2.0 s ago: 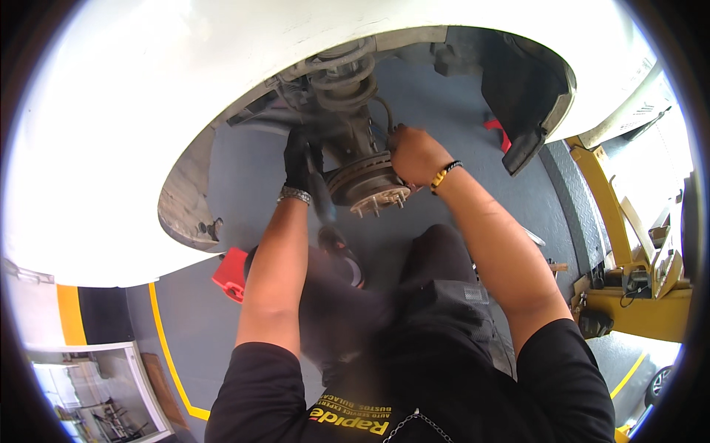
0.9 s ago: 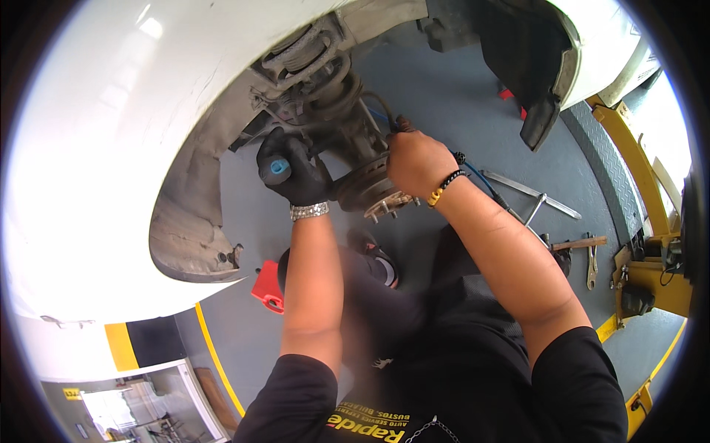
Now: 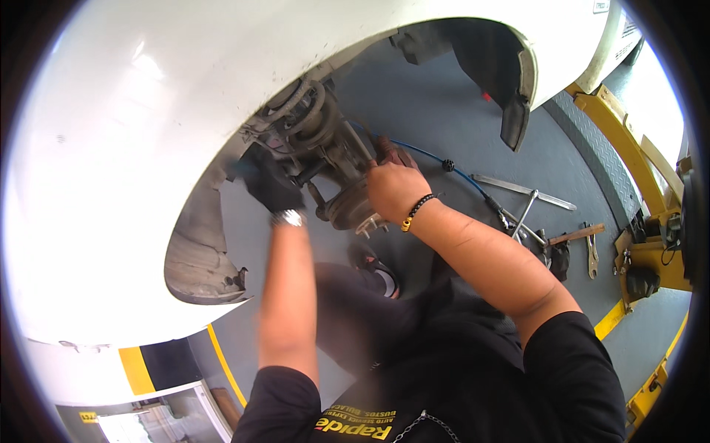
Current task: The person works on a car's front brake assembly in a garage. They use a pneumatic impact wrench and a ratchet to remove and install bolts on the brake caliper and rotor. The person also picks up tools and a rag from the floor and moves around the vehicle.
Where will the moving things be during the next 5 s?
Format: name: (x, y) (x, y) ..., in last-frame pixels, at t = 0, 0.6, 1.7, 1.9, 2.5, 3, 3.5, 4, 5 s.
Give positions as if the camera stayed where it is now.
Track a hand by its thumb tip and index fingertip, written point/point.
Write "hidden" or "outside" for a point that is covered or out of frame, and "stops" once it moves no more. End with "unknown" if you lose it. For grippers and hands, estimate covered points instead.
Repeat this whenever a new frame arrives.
ratchet with teal and black handle: (253, 169) (247, 178) (378, 287) (437, 318) (452, 315) (449, 322) (442, 325) (474, 341) (494, 307)
silver combination wrench: (358, 145) (358, 146) (555, 268) (551, 277) stops
left hand: (265, 156)/(262, 154) (262, 162)/(259, 153) (342, 285)/(329, 280) (387, 279)/(376, 279) (440, 289)/(429, 277) (440, 296)/(435, 284) (442, 305)/(431, 298) (452, 350)/(454, 341) (347, 185)/(311, 164)
right hand: (372, 189)/(374, 180) (377, 207)/(371, 180) (554, 270)/(560, 268) (527, 255)/(522, 244) (461, 323)/(473, 325) (458, 329)/(473, 330) (452, 333)/(464, 334) (470, 354)/(491, 337) (481, 327)/(501, 310)

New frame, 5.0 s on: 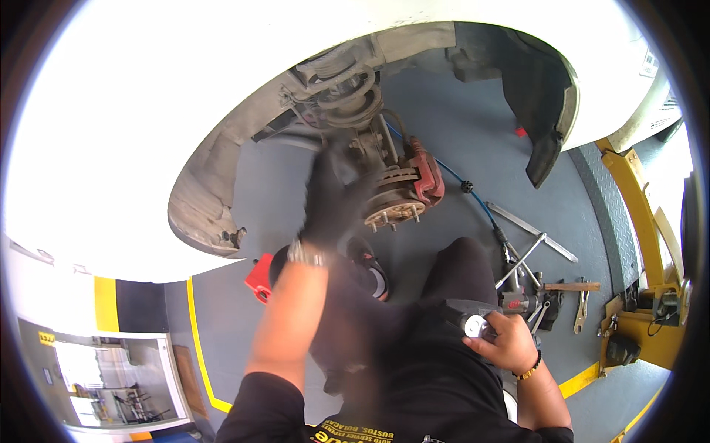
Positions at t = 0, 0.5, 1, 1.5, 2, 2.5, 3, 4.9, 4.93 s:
ratchet with teal and black handle: (484, 328) (488, 322) (497, 339) (475, 332) (425, 275) (350, 271) (356, 273) (352, 291) (353, 288)
left hand: (381, 166)/(351, 138) (310, 79)/(319, 69) (475, 331)/(499, 297) (440, 332)/(441, 306) (414, 286)/(425, 259) (344, 270)/(345, 251) (353, 270)/(354, 254) (349, 292)/(347, 272) (349, 291)/(347, 272)
right hand: (467, 344)/(489, 332) (478, 332)/(496, 324) (498, 343)/(500, 337) (478, 338)/(478, 334) (498, 263)/(503, 262) (501, 272)/(511, 260) (510, 275)/(518, 277) (536, 272)/(538, 269) (536, 270)/(537, 267)

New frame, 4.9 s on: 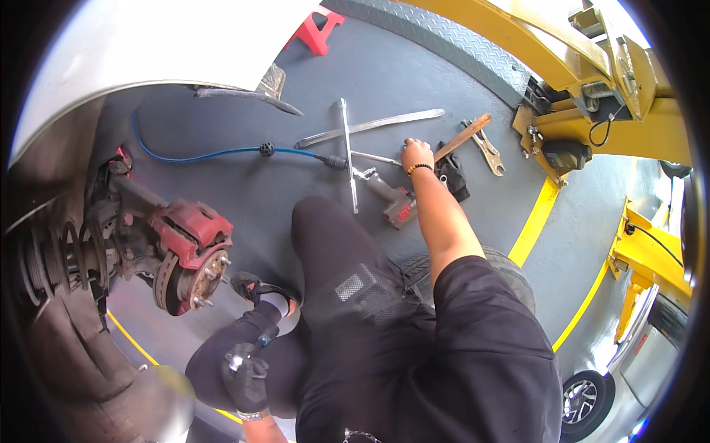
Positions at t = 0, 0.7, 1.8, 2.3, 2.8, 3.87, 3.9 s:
ratchet with teal and black handle: (251, 349) (254, 344) (362, 285) (466, 160) hidden (485, 203) (485, 203)
long chrome socket wrench bar: (348, 156) (361, 135) (417, 116) stops
dark steel socket: hidden hidden (255, 400) (250, 348) hidden hidden hidden
left hand: (247, 361)/(234, 343) (250, 358)/(239, 340) (277, 389)/(242, 383) (237, 354)/(216, 324) (219, 325)/(206, 313) outside outside
right hand: (408, 149)/(407, 144) (391, 178)/(393, 178) (288, 289)/(284, 286) (467, 160)/(472, 158) unknown

